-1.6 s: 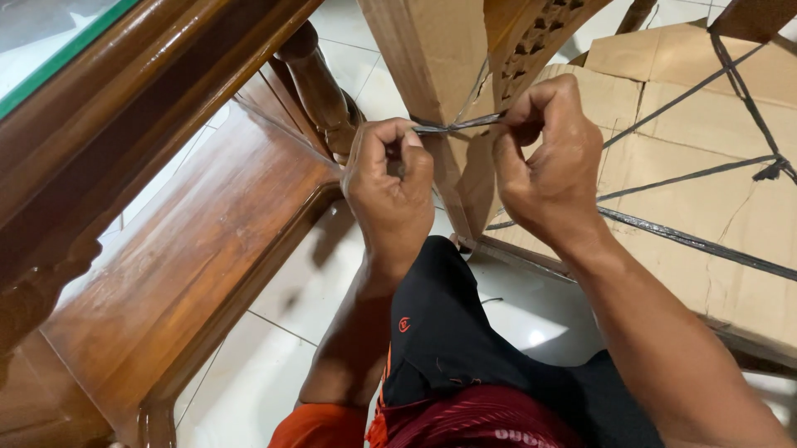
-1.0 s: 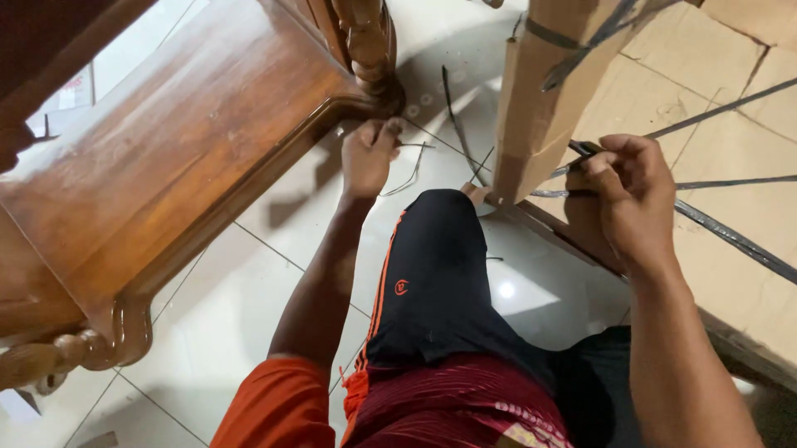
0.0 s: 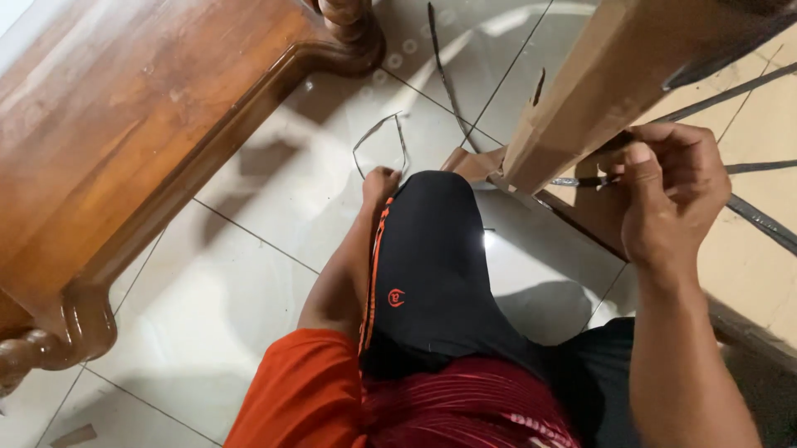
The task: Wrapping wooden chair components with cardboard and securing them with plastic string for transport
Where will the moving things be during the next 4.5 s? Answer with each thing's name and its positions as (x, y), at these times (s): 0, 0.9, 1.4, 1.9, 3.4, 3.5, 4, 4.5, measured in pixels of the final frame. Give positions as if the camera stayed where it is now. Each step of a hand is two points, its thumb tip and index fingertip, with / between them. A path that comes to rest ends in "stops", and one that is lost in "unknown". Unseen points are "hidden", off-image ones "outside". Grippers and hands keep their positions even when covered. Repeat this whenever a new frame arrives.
long black plastic string: (446, 81) (446, 81) (446, 81) (446, 81) (424, 118) (408, 114) (454, 217) (548, 238)
left hand: (397, 173)/(396, 184) (546, 207)/(523, 134) (527, 195)/(511, 134) (500, 184)/(511, 152) (397, 151)/(402, 143) (379, 151)/(383, 146) (453, 260)/(452, 256) (490, 221)/(494, 235)
right hand: (638, 142)/(647, 134) (506, 274)/(507, 286) (479, 261)/(478, 249) (646, 261)/(636, 250) (647, 216)/(638, 206) (652, 220)/(643, 210) (623, 319)/(670, 275) (621, 313)/(604, 299)

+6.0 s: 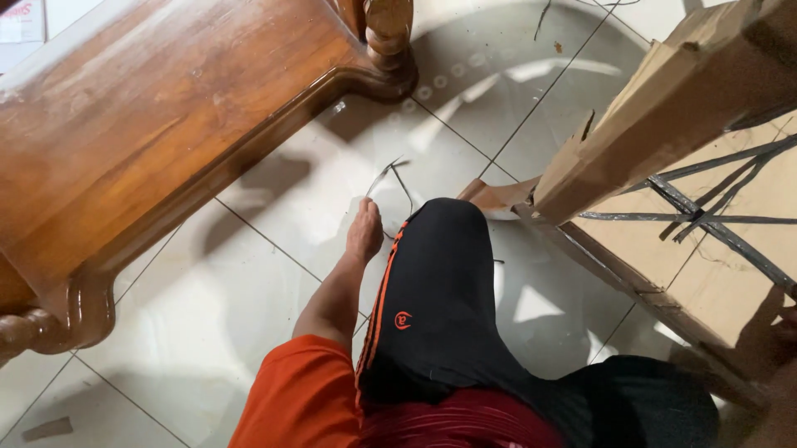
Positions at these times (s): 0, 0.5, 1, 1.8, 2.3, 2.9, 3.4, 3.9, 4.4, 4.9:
long black plastic string: hidden (758, 159) outside stops
thin gray plastic string: (394, 168) (384, 196) (504, 254) outside outside (681, 209) (679, 209) (566, 150) (547, 172) (678, 343)
left hand: (376, 224)/(376, 214) (378, 220)/(377, 221) (420, 208)/(428, 210) (515, 169)/(514, 158) (503, 188)/(510, 185) (516, 204)/(521, 206) (520, 202)/(522, 206) (528, 167)/(509, 127) (545, 122)/(552, 134) (588, 281)/(596, 293)

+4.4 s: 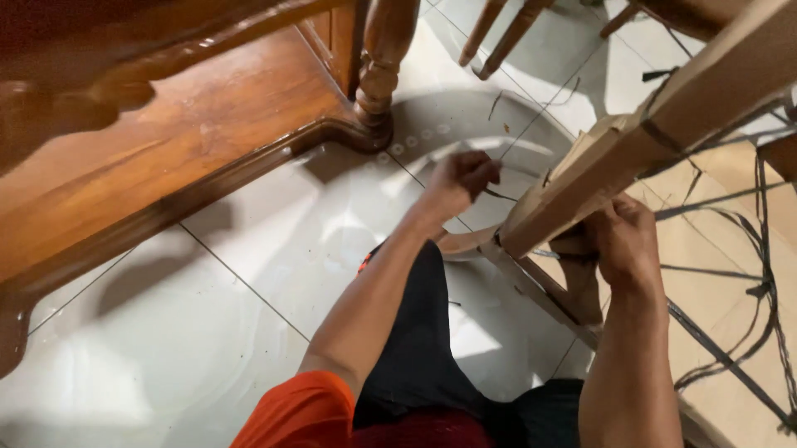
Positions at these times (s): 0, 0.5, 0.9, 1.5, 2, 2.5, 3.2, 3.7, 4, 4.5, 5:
thin gray plastic string: (501, 195) (511, 273) (513, 262) (507, 250) (508, 239) (490, 234) (520, 226) (512, 229) (493, 244) (497, 229) (497, 230)
left hand: (495, 169)/(499, 178) (529, 283)/(535, 295) (544, 281)/(545, 290) (538, 260)/(534, 275) (516, 249)/(511, 253) (512, 262)/(496, 239) (511, 209)/(506, 214) (520, 236)/(535, 239) (519, 262)/(522, 256) (520, 246)/(526, 248) (524, 244)/(526, 239)
right hand: (589, 191)/(585, 204) (535, 291)/(520, 298) (574, 295)/(561, 279) (523, 300)/(517, 306) (551, 278)/(541, 261) (529, 264)/(525, 255) (651, 227)/(627, 237) (573, 270)/(557, 246) (548, 277)/(548, 231) (535, 282)/(534, 228) (540, 265)/(538, 226)

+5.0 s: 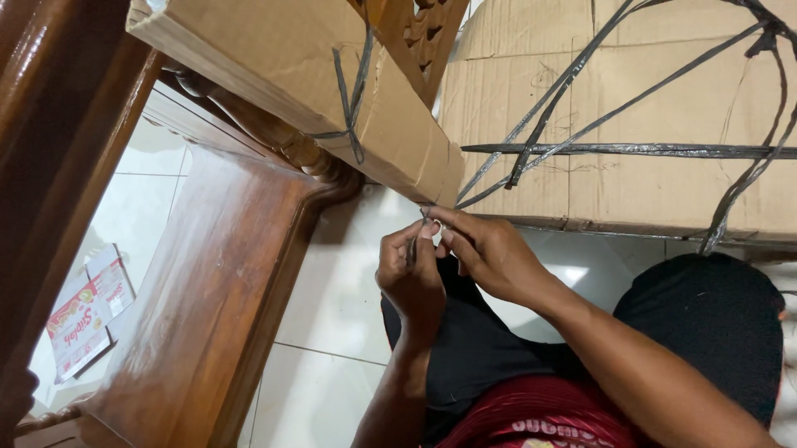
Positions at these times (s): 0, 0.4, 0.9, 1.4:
thin gray plastic string: (427, 218) (426, 213) (431, 204) (408, 217)
left hand: (427, 229)/(423, 225) (437, 231)/(415, 225) (403, 227)/(383, 220) (437, 278)/(429, 254)
right hand: (451, 236)/(426, 207) (437, 222)/(431, 216) (457, 167)/(453, 173) (611, 177)/(597, 157)

